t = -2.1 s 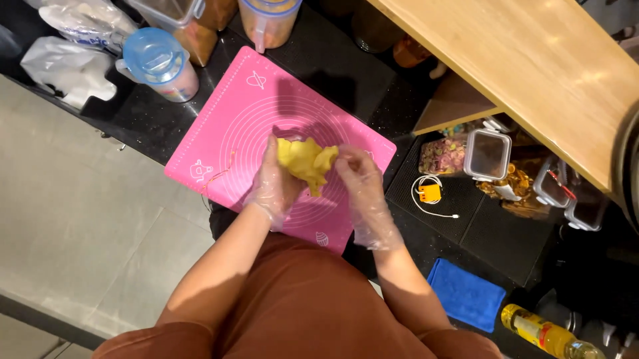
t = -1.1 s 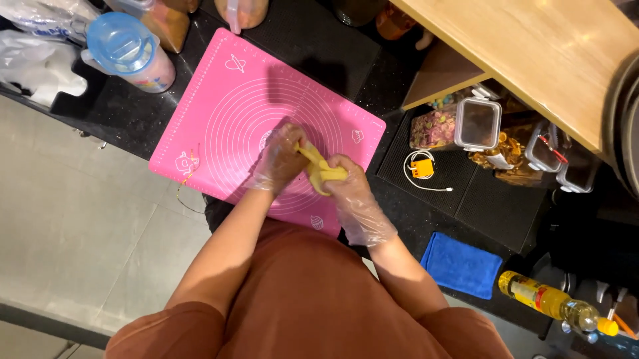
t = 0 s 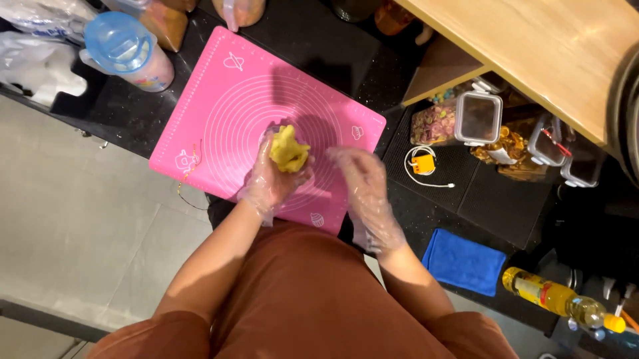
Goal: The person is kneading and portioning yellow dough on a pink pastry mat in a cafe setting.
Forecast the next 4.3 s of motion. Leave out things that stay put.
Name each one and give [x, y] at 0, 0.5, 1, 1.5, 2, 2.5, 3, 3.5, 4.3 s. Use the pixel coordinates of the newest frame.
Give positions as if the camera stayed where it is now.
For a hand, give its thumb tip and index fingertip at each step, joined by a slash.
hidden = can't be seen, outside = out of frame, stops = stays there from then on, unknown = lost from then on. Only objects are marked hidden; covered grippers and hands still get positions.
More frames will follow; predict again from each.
yellow dough: [289, 150] [313, 162] [338, 160] [335, 169] [301, 159] [321, 171] [313, 167] [305, 164] hidden
left hand: [271, 135]/[297, 139] [319, 164]/[321, 153] [293, 154]/[326, 160] [292, 155]/[293, 145] [288, 136]/[300, 133] [294, 150]/[311, 165] [216, 203]/[230, 202] [279, 169]/[283, 156] [365, 195]/[377, 172]
right hand: [330, 166]/[323, 159] [329, 155]/[308, 152] [358, 148]/[330, 140] [328, 169]/[334, 149] [340, 162]/[348, 129] [330, 155]/[329, 138] [299, 177]/[300, 166] [308, 158]/[305, 141] [360, 219]/[353, 230]

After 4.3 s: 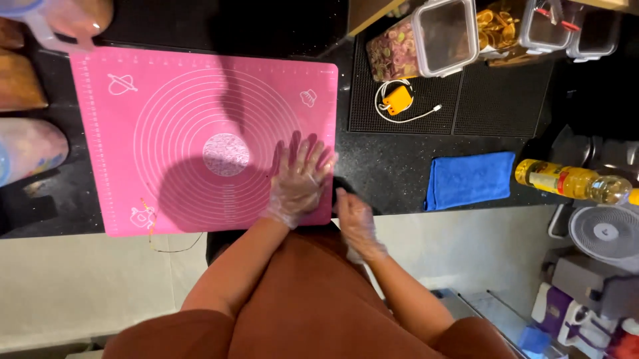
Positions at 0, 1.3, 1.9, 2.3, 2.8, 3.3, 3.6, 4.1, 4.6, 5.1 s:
yellow dough: hidden [285, 156] [292, 161] [290, 166] [288, 173] [283, 164] [276, 191] [286, 148] [259, 194] [240, 188]
left hand: [333, 179]/[336, 151] [301, 163]/[289, 150] [286, 181]/[286, 163] [245, 193]/[247, 181] [288, 176]/[269, 158] [279, 192]/[289, 185] [250, 217]/[257, 205] [276, 147]/[269, 135] [251, 232]/[259, 208] [233, 202]/[220, 181]
right hand: [341, 195]/[338, 207] [291, 156]/[286, 157] [300, 165]/[300, 150] [264, 169]/[266, 163] [269, 108]/[262, 112] [292, 141]/[298, 147] [272, 168]/[278, 169] [282, 102]/[274, 104] [259, 179]/[263, 175] [244, 155]/[245, 147]

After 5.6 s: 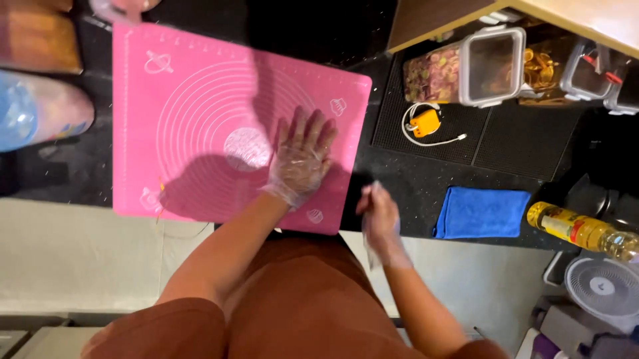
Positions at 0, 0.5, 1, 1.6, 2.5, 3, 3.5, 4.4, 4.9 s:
yellow dough: [293, 162] [321, 142] [313, 158] [291, 167] [282, 125] [292, 142] [301, 157] [285, 154] [280, 174]
left hand: [334, 157]/[333, 120] [328, 81]/[338, 55] [312, 121]/[313, 103] [279, 155]/[284, 143] [263, 100]/[253, 81] [308, 143]/[308, 111] [311, 130]/[305, 120] [266, 150]/[271, 156] [232, 115]/[254, 141]
right hand: [377, 185]/[365, 192] [347, 172]/[335, 177] [300, 138]/[304, 120] [284, 171]/[283, 167] [290, 66]/[281, 71] [363, 189]/[354, 192] [313, 164]/[302, 162] [283, 159]/[283, 143] [290, 190]/[282, 188]

